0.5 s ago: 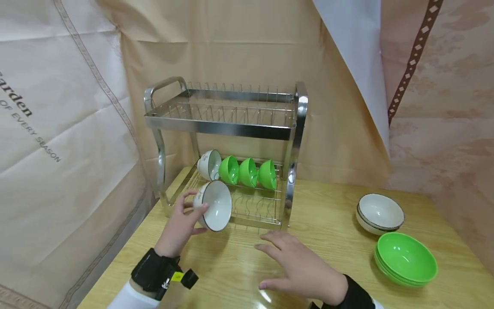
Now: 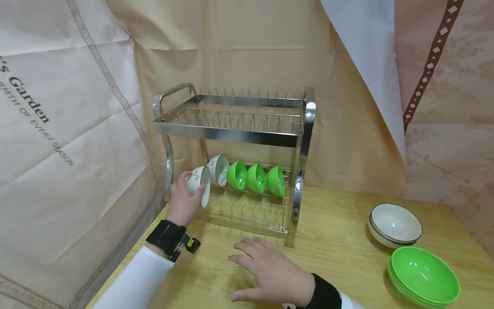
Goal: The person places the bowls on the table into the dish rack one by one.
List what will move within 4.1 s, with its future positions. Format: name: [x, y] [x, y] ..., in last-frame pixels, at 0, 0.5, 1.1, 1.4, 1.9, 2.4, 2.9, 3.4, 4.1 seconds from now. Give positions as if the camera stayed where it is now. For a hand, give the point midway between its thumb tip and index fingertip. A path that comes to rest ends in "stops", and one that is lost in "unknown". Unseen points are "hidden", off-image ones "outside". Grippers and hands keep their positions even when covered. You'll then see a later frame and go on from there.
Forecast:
white ceramic bowl with dark rim: [199, 185] [198, 169] [203, 159] [204, 158] [207, 160] [209, 162] [208, 161] [207, 167] [207, 167]
left hand: [199, 179] [199, 169] [204, 157] [206, 157] [208, 159] [209, 158] [207, 158] [243, 203] [300, 261]
right hand: [234, 276] [234, 266] [232, 257] unknown

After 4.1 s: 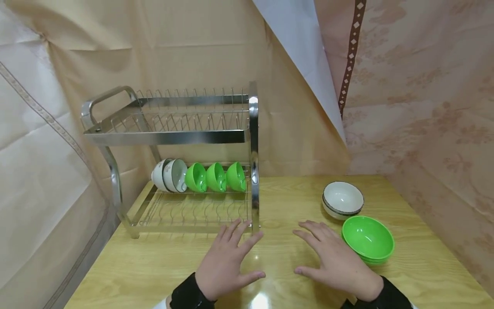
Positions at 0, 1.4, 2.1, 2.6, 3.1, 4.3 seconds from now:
green plastic bowl: [368, 237] [368, 231] [368, 227] [336, 213] [278, 238] [256, 247]
left hand: [264, 252] [257, 247] [256, 243] [247, 228] stops
right hand: [294, 249] [345, 242] [347, 237] [329, 235] [280, 267] [261, 278]

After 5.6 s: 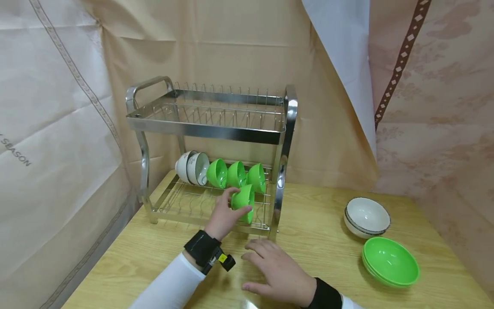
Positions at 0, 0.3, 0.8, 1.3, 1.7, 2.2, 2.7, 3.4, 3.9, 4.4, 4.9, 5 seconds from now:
green plastic bowl: [391, 260] [391, 260] [391, 260] [391, 260] [391, 260] [391, 260] [391, 260] [396, 252] [394, 254] [393, 247] [364, 241] [349, 244]
left hand: [247, 198] [249, 199] [255, 199] [253, 199] [254, 198] [286, 234] [297, 258] [298, 256] [297, 257] [296, 255] [291, 238] [290, 237]
right hand: [244, 271] [244, 271] [245, 271] [246, 272] [255, 270] [303, 259] [319, 253] [366, 256] [368, 261] [376, 256] [351, 258] [340, 265]

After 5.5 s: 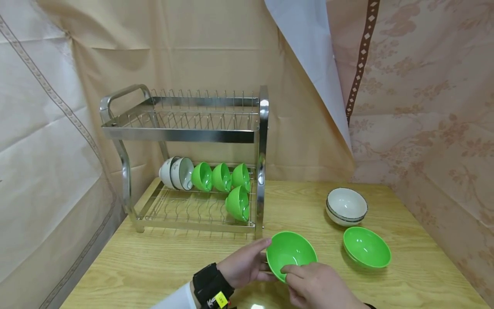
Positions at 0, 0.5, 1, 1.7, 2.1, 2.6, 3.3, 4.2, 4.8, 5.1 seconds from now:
green plastic bowl: [291, 255] [285, 249] [229, 200] [207, 196] [210, 199] [214, 201] stops
left hand: [277, 241] [269, 232] [217, 193] [209, 192] [214, 196] [214, 198] [214, 195] [277, 246] stops
right hand: [293, 287] [286, 279] [274, 266] [233, 255] [233, 254] [233, 257] [242, 253] [288, 244] [332, 227] [342, 244]

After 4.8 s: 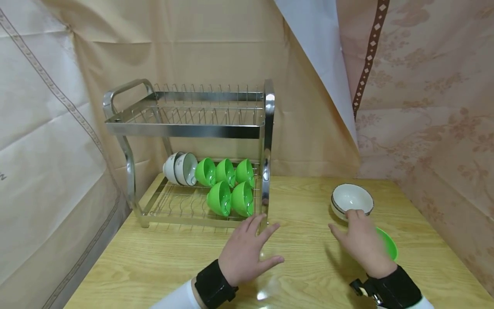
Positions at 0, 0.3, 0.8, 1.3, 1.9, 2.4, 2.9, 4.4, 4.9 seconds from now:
green plastic bowl: [385, 245] [373, 241] [377, 238] [344, 223] [287, 240] [286, 239] [240, 205] [195, 193] [197, 197]
left hand: [283, 240] [283, 239] [282, 238] [280, 234] [272, 225] [270, 224] [231, 193] [199, 192] [197, 191]
right hand: [338, 224] [348, 241] [351, 241] [335, 236] [293, 267] [291, 267] [277, 261] [218, 259] [218, 260]

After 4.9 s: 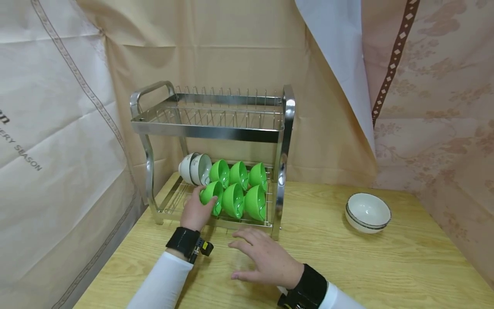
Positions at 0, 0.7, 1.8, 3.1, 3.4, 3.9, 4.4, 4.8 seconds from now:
white ceramic bowl with dark rim: [369, 210] [369, 210] [369, 210] [369, 210] [371, 206] [372, 208] [372, 208] [375, 202]
left hand: [211, 191] [208, 191] [248, 198] [281, 232] stops
right hand: [231, 260] [233, 260] [269, 251] [360, 215] [362, 222] [363, 220] [367, 219] [372, 214]

